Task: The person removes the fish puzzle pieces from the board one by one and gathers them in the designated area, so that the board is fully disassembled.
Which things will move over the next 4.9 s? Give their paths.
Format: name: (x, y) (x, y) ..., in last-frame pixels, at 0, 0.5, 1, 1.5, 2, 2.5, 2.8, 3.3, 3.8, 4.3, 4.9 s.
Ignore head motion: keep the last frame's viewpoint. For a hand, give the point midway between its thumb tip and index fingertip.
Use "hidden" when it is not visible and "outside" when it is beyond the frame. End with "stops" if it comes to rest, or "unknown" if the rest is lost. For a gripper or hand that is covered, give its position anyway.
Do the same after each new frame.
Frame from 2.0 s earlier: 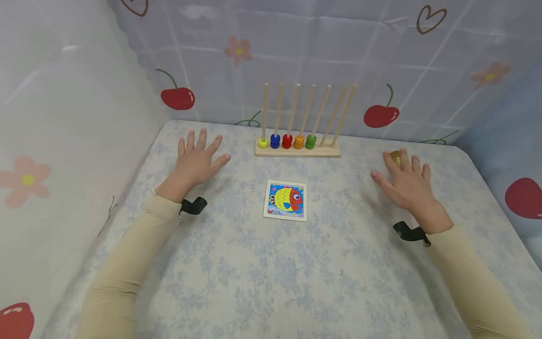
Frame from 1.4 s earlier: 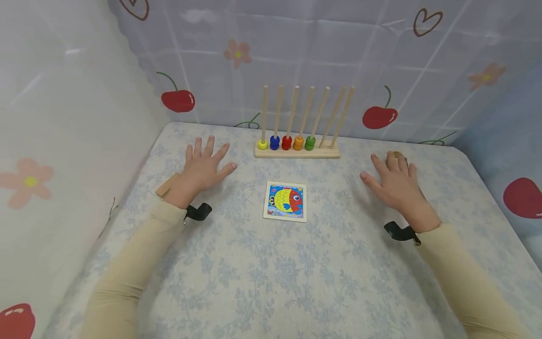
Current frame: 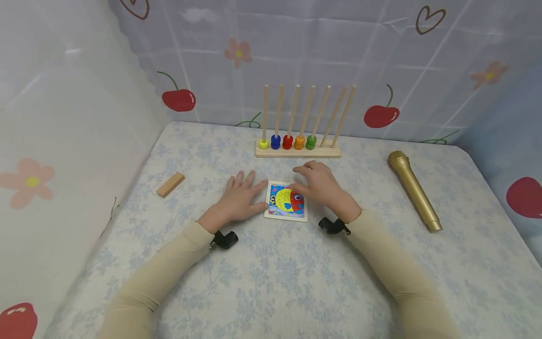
right hand: (294, 179) (280, 188) (276, 193) stops

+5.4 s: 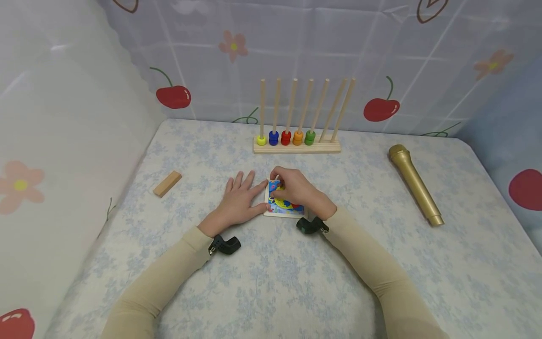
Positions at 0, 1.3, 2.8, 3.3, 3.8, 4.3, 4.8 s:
blue corner puzzle piece: (274, 185) (274, 185) (324, 179) stops
right hand: (273, 187) (275, 185) (327, 176) stops

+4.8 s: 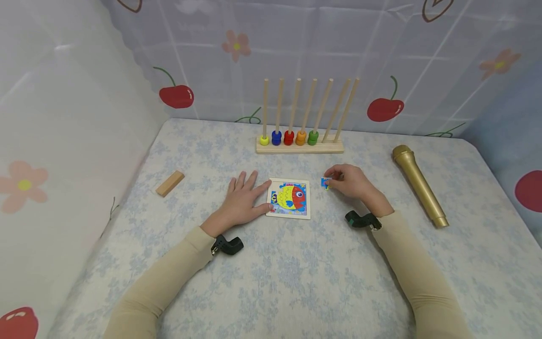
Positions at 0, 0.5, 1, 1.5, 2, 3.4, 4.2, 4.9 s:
right hand: (328, 180) (328, 180) (327, 175) (296, 176) (288, 181) (287, 188) stops

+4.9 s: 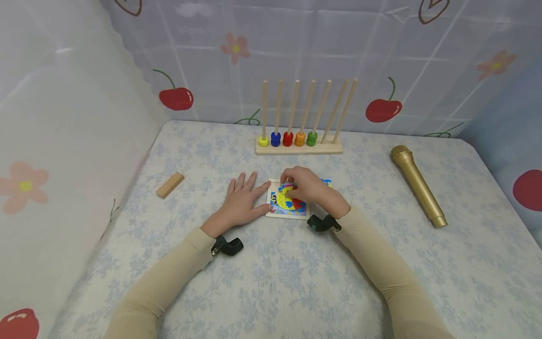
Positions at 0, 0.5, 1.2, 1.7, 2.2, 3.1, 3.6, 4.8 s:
yellow and blue edge puzzle piece: (287, 188) (286, 189) (287, 187) (286, 186) (305, 179) (338, 182) stops
right hand: (285, 190) (286, 190) (287, 188) (290, 183) (308, 174) (342, 178) stops

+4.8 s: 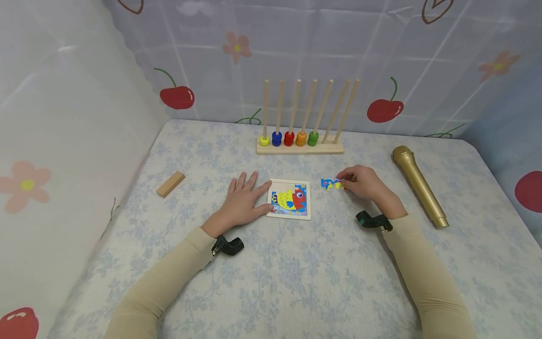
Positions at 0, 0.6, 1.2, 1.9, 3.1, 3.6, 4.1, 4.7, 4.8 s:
right hand: (341, 181) (341, 181) (342, 181) (343, 179) (301, 185) stops

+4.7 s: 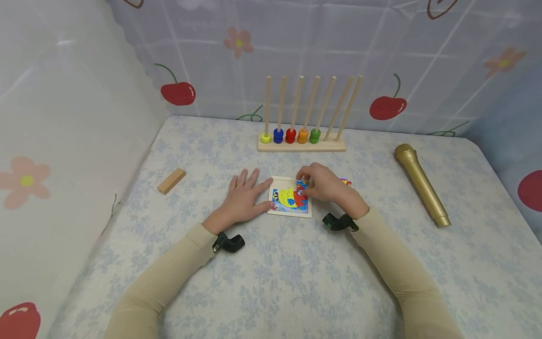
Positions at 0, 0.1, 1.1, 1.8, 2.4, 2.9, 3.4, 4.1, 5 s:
red and blue corner puzzle piece: (302, 186) (302, 185) (299, 185) (300, 183) (326, 178) (348, 178) (356, 182) stops
right hand: (301, 188) (301, 188) (299, 186) (302, 183) (327, 177) (350, 176) (358, 179) stops

